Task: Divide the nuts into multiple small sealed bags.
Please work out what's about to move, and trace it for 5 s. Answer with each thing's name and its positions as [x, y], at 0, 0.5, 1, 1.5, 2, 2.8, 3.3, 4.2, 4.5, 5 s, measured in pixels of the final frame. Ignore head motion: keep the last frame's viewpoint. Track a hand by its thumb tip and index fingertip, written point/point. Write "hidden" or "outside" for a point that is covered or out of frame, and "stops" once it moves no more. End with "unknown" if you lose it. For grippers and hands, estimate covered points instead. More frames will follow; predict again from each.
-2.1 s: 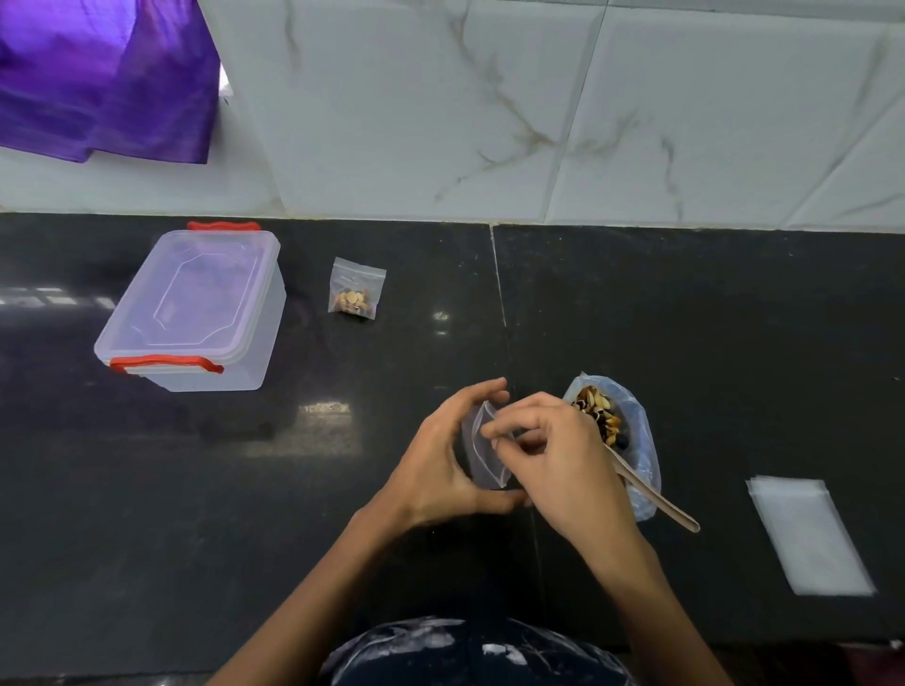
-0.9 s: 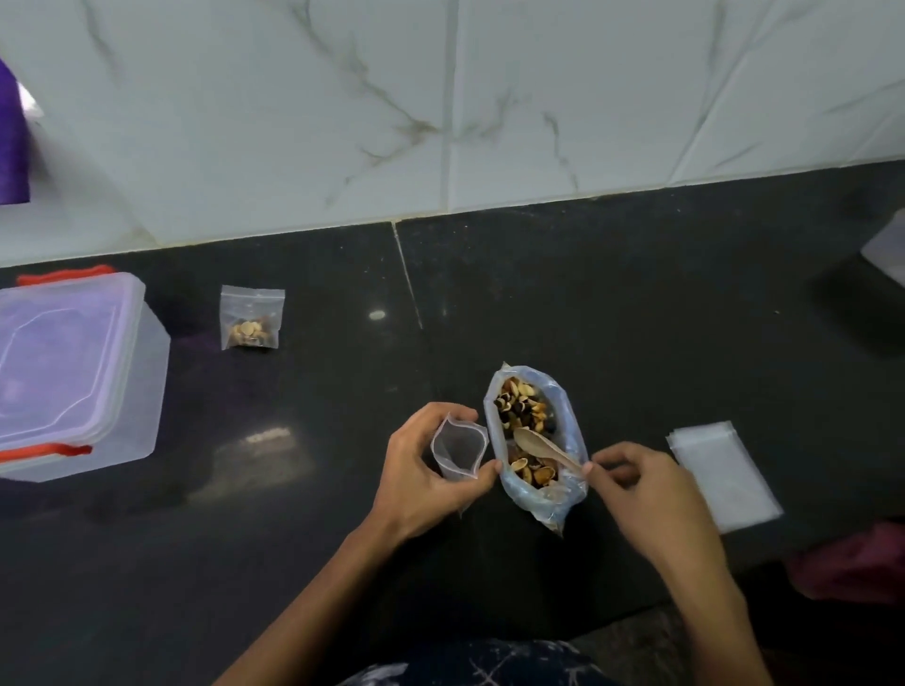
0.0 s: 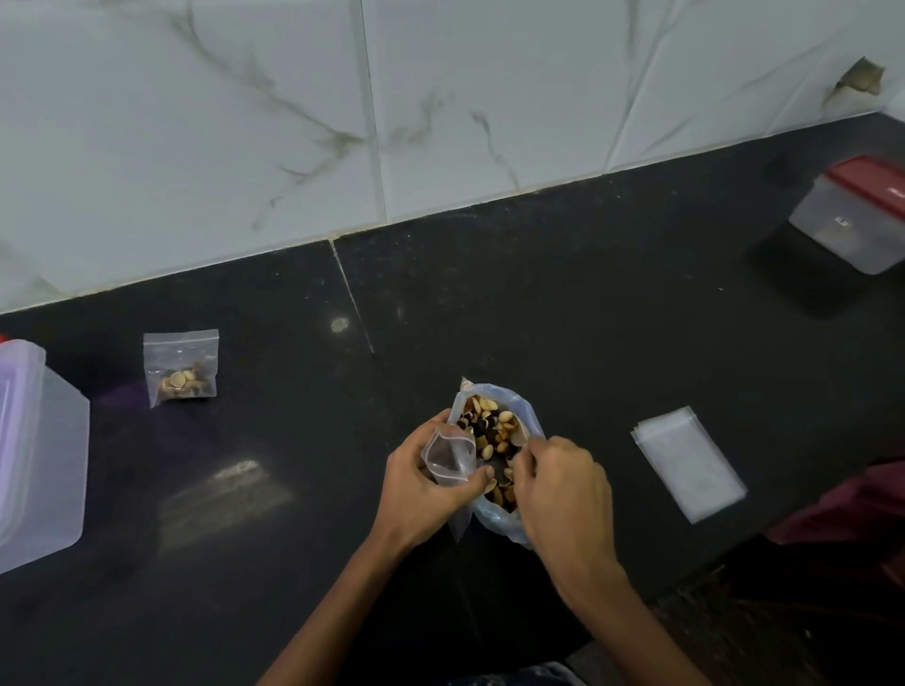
small clear zip bag: [451, 460] [453, 462] [448, 453] [461, 454] [434, 447] [445, 451] [441, 452] [439, 458] [439, 461] [445, 466]
wooden spoon: [523, 443] [523, 444] [554, 454] [518, 469] [535, 433] [523, 447] [539, 458] [489, 469] [544, 444] [527, 463]
left hand: [492, 468]/[473, 438] [493, 469]/[475, 445] [493, 467]/[465, 426] [507, 472]/[482, 423] [483, 455]/[458, 418] [476, 465]/[462, 431] [486, 469]/[462, 427] [496, 469]/[464, 425] [487, 474]/[456, 417] [484, 479]/[462, 439]
right hand: [519, 434]/[515, 445] [523, 441]/[509, 461] [564, 454]/[553, 448] [511, 481]/[502, 447] [530, 443]/[527, 424] [523, 445]/[513, 437] [546, 461]/[530, 454] [483, 487]/[477, 447] [542, 442]/[530, 430] [520, 450]/[508, 454]

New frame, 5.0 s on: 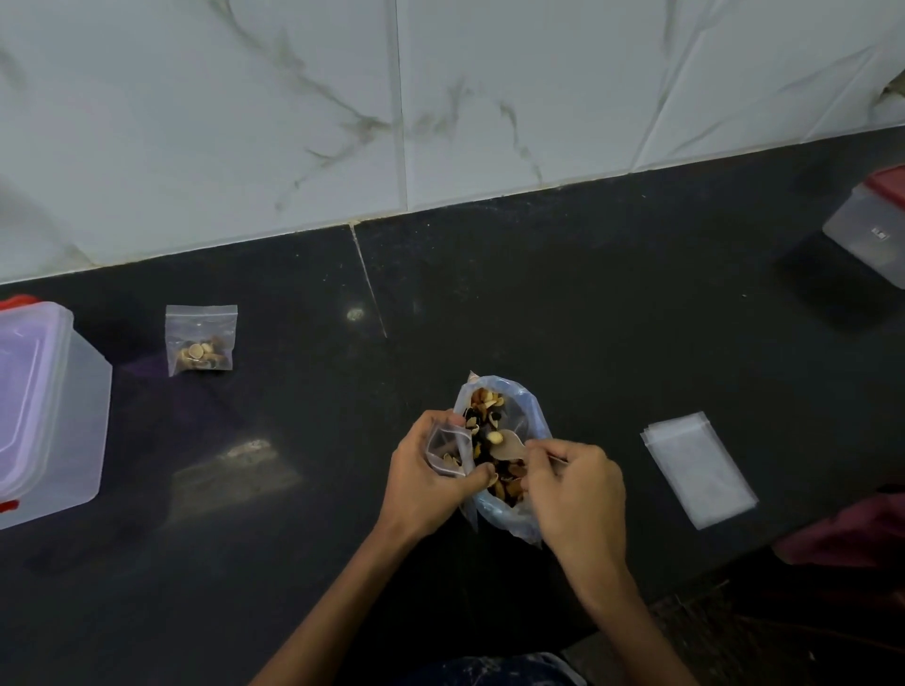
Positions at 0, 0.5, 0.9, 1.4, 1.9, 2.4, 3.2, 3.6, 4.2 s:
small clear zip bag: [450, 453] [450, 454] [454, 457] [453, 455] [453, 448] [448, 449] [403, 435] [374, 446] [347, 467]
wooden spoon: [532, 454] [525, 446] [520, 458] [552, 464] [552, 448] [492, 460] [535, 468] [527, 482] [527, 482]
left hand: [488, 469]/[468, 427] [487, 470]/[469, 430] [491, 474]/[471, 432] [497, 470]/[467, 426] [494, 467]/[465, 413] [503, 467]/[466, 409] [471, 439]/[401, 381] [387, 392]/[334, 385] [296, 435]/[319, 457]
right hand: [526, 442]/[513, 445] [528, 444]/[515, 430] [523, 454]/[511, 449] [559, 473]/[544, 457] [562, 456]/[543, 439] [490, 483]/[476, 445] [541, 453]/[581, 440] [375, 437]/[366, 422] [360, 408]/[350, 425]

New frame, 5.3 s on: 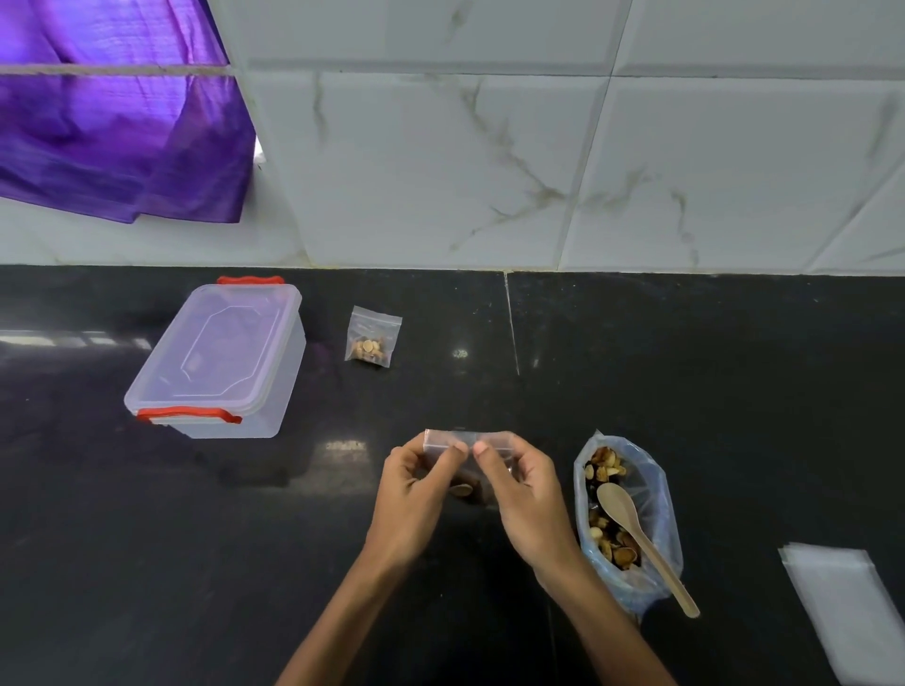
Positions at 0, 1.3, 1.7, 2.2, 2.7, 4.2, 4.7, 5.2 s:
small clear zip bag: [467, 467] [471, 473] [475, 470] [463, 474] [471, 473] [391, 402] [371, 364] [365, 362]
left hand: [465, 443]/[480, 448] [457, 464]/[467, 467] [455, 458]/[468, 457] [464, 456]/[473, 469] [451, 449]/[470, 456] [364, 413]/[367, 409] [339, 359]/[342, 359] [351, 368]/[351, 363]
right hand: [476, 444]/[458, 444] [475, 445]/[463, 448] [501, 441]/[489, 448] [481, 448]/[469, 449] [472, 451]/[465, 449] [401, 402]/[395, 402] [383, 354]/[394, 359] [409, 366]/[420, 378]

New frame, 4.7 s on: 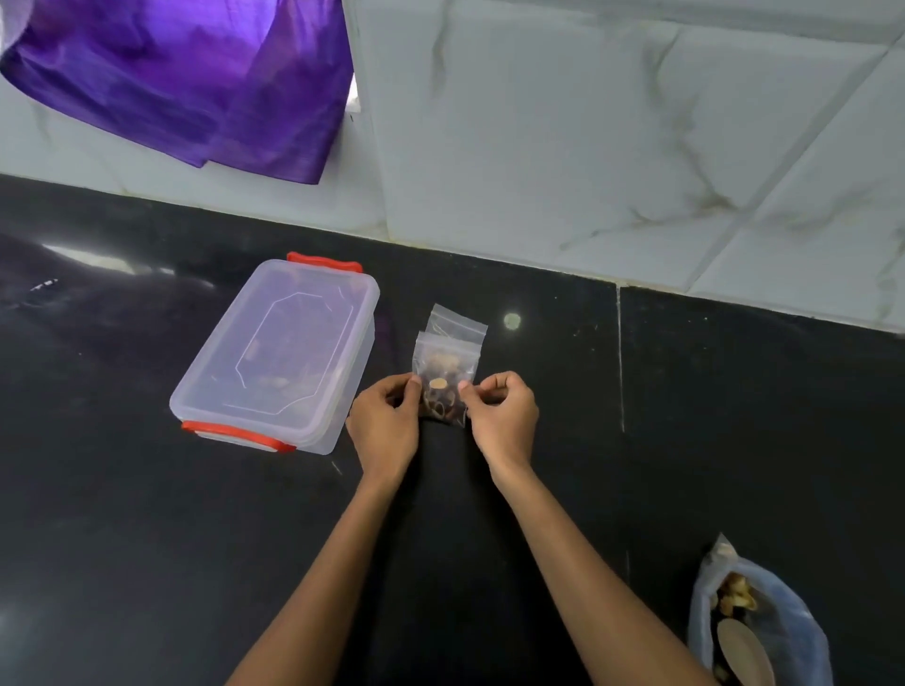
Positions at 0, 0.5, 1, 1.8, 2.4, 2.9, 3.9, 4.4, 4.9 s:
small clear zip bag: outside outside outside outside [865, 659] [591, 605] [539, 496] [532, 559] [540, 587]
left hand: [412, 374]/[414, 371] [429, 401]/[430, 393] [585, 550]/[593, 546] outside outside/[669, 676] [610, 649]/[613, 655] [567, 559]/[585, 575] [568, 578]/[565, 607] [568, 589]/[534, 608]
right hand: [464, 378]/[476, 388] [501, 415]/[514, 434] [771, 637]/[797, 684] outside outside outside [559, 593]/[566, 556] [563, 585]/[551, 588] [577, 578]/[581, 582]

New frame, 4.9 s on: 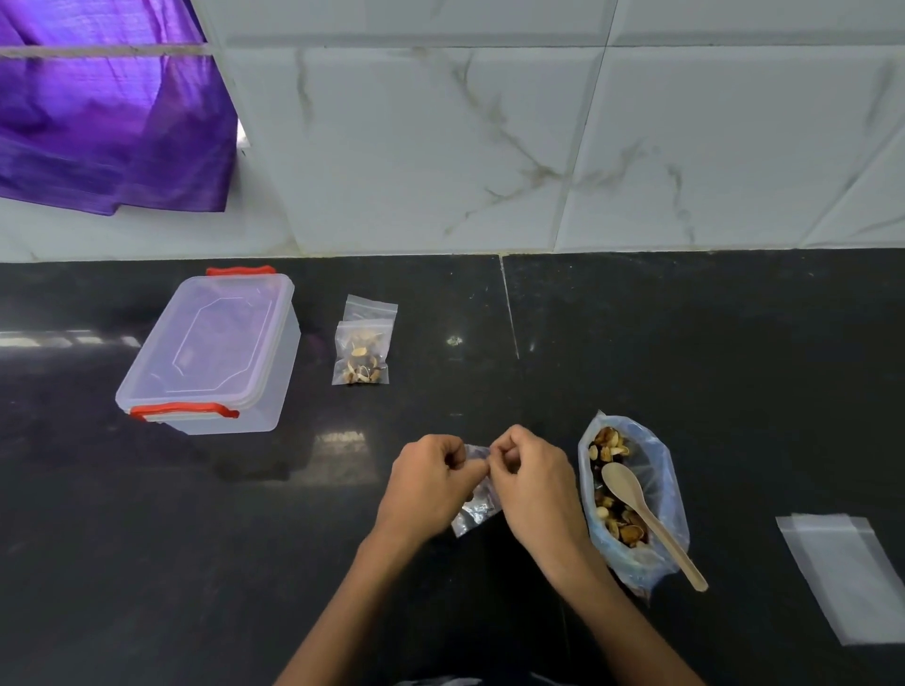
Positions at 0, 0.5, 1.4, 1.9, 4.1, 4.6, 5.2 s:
wooden spoon: [652, 523] [652, 523] [652, 523] [652, 523] [652, 523] [652, 523] [683, 472]
small clear zip bag: [477, 495] [465, 450] [474, 455] [495, 478] [504, 493] [497, 490] [550, 477]
left hand: [478, 460]/[455, 482] [475, 453]/[473, 484] [513, 498]/[494, 410] [534, 512]/[517, 416] [524, 513]/[518, 444] [543, 505]/[500, 434] [589, 507]/[548, 436]
right hand: [482, 449]/[485, 450] [480, 458]/[490, 461] [488, 456]/[469, 443] [502, 488]/[472, 476] [482, 499]/[492, 488] [644, 522]/[681, 485] [680, 479]/[685, 480]

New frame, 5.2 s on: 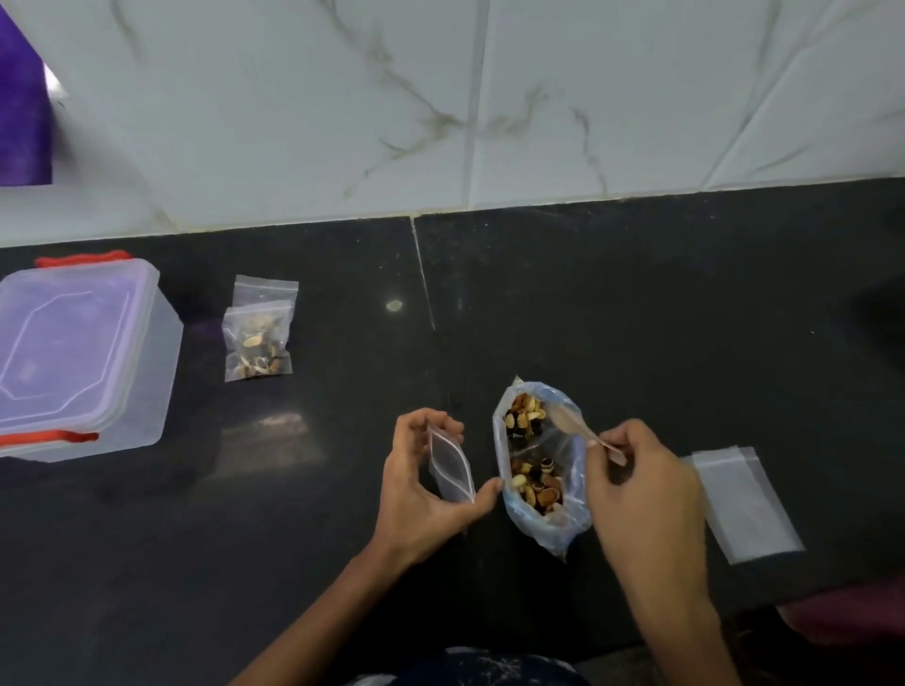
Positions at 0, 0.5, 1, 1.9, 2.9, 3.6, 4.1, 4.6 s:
wooden spoon: [590, 434] [577, 440] [571, 446] [573, 458] [560, 464] [586, 451] [557, 449] [545, 437]
small clear zip bag: [450, 467] [483, 428] [484, 432] [480, 436] [488, 435] [479, 429] stops
left hand: [500, 484]/[455, 417] [526, 443]/[490, 394] [524, 442]/[488, 400] [518, 446]/[484, 403] [520, 448]/[492, 390] [516, 444]/[483, 386] [508, 442]/[490, 393] [508, 439]/[490, 393]
right hand: [586, 443]/[590, 444] [560, 457]/[563, 440] [560, 463]/[558, 455] [585, 469]/[574, 469] [577, 483]/[569, 465] [576, 471]/[587, 449] [544, 462]/[542, 475] [546, 474]/[545, 447]

